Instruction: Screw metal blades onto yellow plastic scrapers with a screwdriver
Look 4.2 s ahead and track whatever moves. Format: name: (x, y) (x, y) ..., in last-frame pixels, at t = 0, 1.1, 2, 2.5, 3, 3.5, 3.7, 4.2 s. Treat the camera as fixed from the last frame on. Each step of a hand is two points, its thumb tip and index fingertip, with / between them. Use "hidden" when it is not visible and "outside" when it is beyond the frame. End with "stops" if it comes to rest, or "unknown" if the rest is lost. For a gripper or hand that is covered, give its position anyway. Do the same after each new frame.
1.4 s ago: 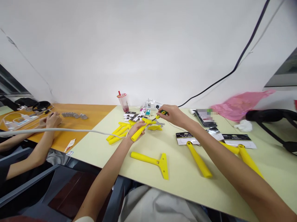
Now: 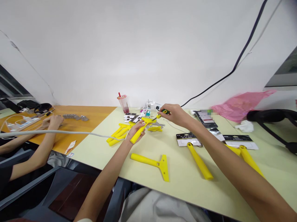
right hand: (159, 113)/(160, 114) (159, 108)/(162, 111) stops

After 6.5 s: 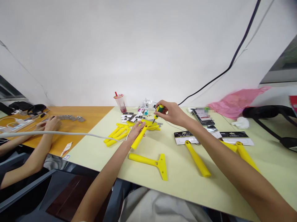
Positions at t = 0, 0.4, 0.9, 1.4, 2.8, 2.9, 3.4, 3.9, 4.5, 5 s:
yellow plastic scraper: (141, 134) (141, 135) (141, 134) (141, 134) (140, 134) (140, 134) (141, 135) (140, 134) (140, 134) (141, 128)
left hand: (146, 122)/(143, 124) (146, 122)/(142, 124) (146, 122)/(142, 124) (145, 121)/(141, 123) (146, 124)/(142, 123) (147, 124)/(143, 124) (148, 125)/(143, 125) (146, 124)/(143, 123) (146, 124)/(141, 122) (146, 117)/(140, 117)
right hand: (154, 113)/(156, 109) (155, 116)/(150, 110) (152, 118)/(147, 115) (150, 117)/(148, 116) (151, 117)/(149, 114) (150, 117)/(149, 114) (151, 118)/(147, 114) (151, 117)/(150, 116) (150, 119)/(147, 115) (152, 113)/(151, 106)

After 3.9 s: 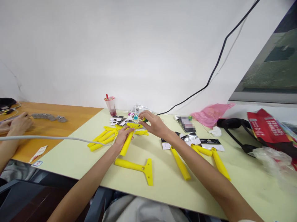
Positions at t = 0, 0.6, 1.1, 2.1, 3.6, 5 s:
yellow plastic scraper: (129, 138) (129, 138) (131, 131) (139, 113) (145, 109) (110, 122)
green and yellow screwdriver: (143, 120) (143, 120) (146, 114) (154, 106) (168, 102) (123, 117)
left hand: (136, 128)/(132, 127) (135, 128)/(130, 126) (137, 122)/(130, 121) (145, 107)/(138, 107) (144, 113)/(144, 108) (108, 113)/(110, 113)
right hand: (141, 121)/(140, 120) (140, 123)/(138, 119) (143, 117)/(142, 111) (155, 112)/(155, 103) (162, 104)/(161, 97) (122, 125)/(123, 119)

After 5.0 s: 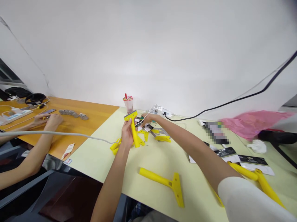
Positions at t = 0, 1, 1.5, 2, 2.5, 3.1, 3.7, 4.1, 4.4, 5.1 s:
yellow plastic scraper: (134, 128) (165, 113) (170, 109) (169, 110) (168, 107) (168, 108) (172, 109) (171, 107) (172, 108) (167, 108)
green and yellow screwdriver: (142, 119) (191, 124) (187, 127) (190, 126) (192, 124) (195, 122) (195, 123) (194, 124) (192, 124) (195, 121)
black and white packaging card: hidden (178, 128) (177, 133) (179, 133) (181, 133) (179, 128) (178, 130) (179, 132) (174, 123) (172, 121)
left hand: (132, 118)/(132, 117) (169, 100)/(166, 103) (178, 101)/(171, 99) (176, 101)/(169, 99) (172, 96)/(167, 94) (172, 98)/(168, 95) (177, 99)/(171, 96) (173, 96)/(167, 94) (174, 98)/(169, 96) (166, 97)/(162, 97)
right hand: (142, 128)/(142, 120) (187, 128)/(191, 128) (182, 131)/(185, 130) (184, 131)/(191, 129) (185, 128)/(188, 127) (186, 124)/(188, 124) (186, 125)/(187, 127) (186, 127)/(186, 126) (184, 126)/(184, 126) (184, 121)/(185, 121)

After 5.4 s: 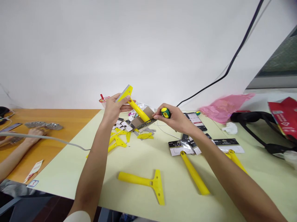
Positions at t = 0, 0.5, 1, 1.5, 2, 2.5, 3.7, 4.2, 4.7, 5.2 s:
yellow plastic scraper: (135, 105) (136, 107) (135, 106) (138, 112) (145, 115) (153, 124) (160, 137) (151, 111) (147, 110) (148, 110)
green and yellow screwdriver: (166, 114) (166, 115) (165, 115) (166, 115) (169, 111) (166, 114) (169, 110) (200, 122) (197, 118) (199, 120)
black and white packaging card: (142, 119) (143, 121) (143, 122) (146, 128) (150, 124) (149, 122) (153, 122) (151, 104) stops
left hand: (132, 96)/(130, 98) (133, 96)/(131, 98) (133, 97)/(131, 100) (136, 101)/(134, 103) (141, 107)/(143, 107) (147, 110)/(149, 111) (158, 122)/(158, 114) (152, 109)/(154, 102) (149, 109)/(155, 103) (150, 109)/(156, 103)
right hand: (154, 116)/(157, 116) (153, 116)/(156, 116) (153, 114)/(159, 117) (153, 115)/(159, 116) (156, 110)/(163, 112) (157, 112)/(160, 111) (158, 110)/(166, 110) (197, 126)/(192, 121) (194, 121)/(189, 114) (194, 124)/(190, 121)

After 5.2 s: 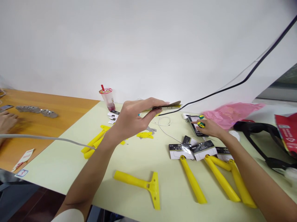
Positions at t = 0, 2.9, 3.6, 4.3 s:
yellow plastic scraper: (158, 112) (164, 110) (174, 123) (173, 162)
green and yellow screwdriver: (202, 125) (208, 128) (206, 128) (205, 128)
black and white packaging card: (163, 106) (149, 101) (158, 107) (168, 141)
left hand: (160, 111)/(169, 105) (148, 100)/(146, 96) (159, 105)/(158, 102) (171, 144)/(171, 136)
right hand: (197, 128)/(192, 124) (203, 130)/(200, 127) (201, 130)/(197, 126) (201, 130)/(196, 126)

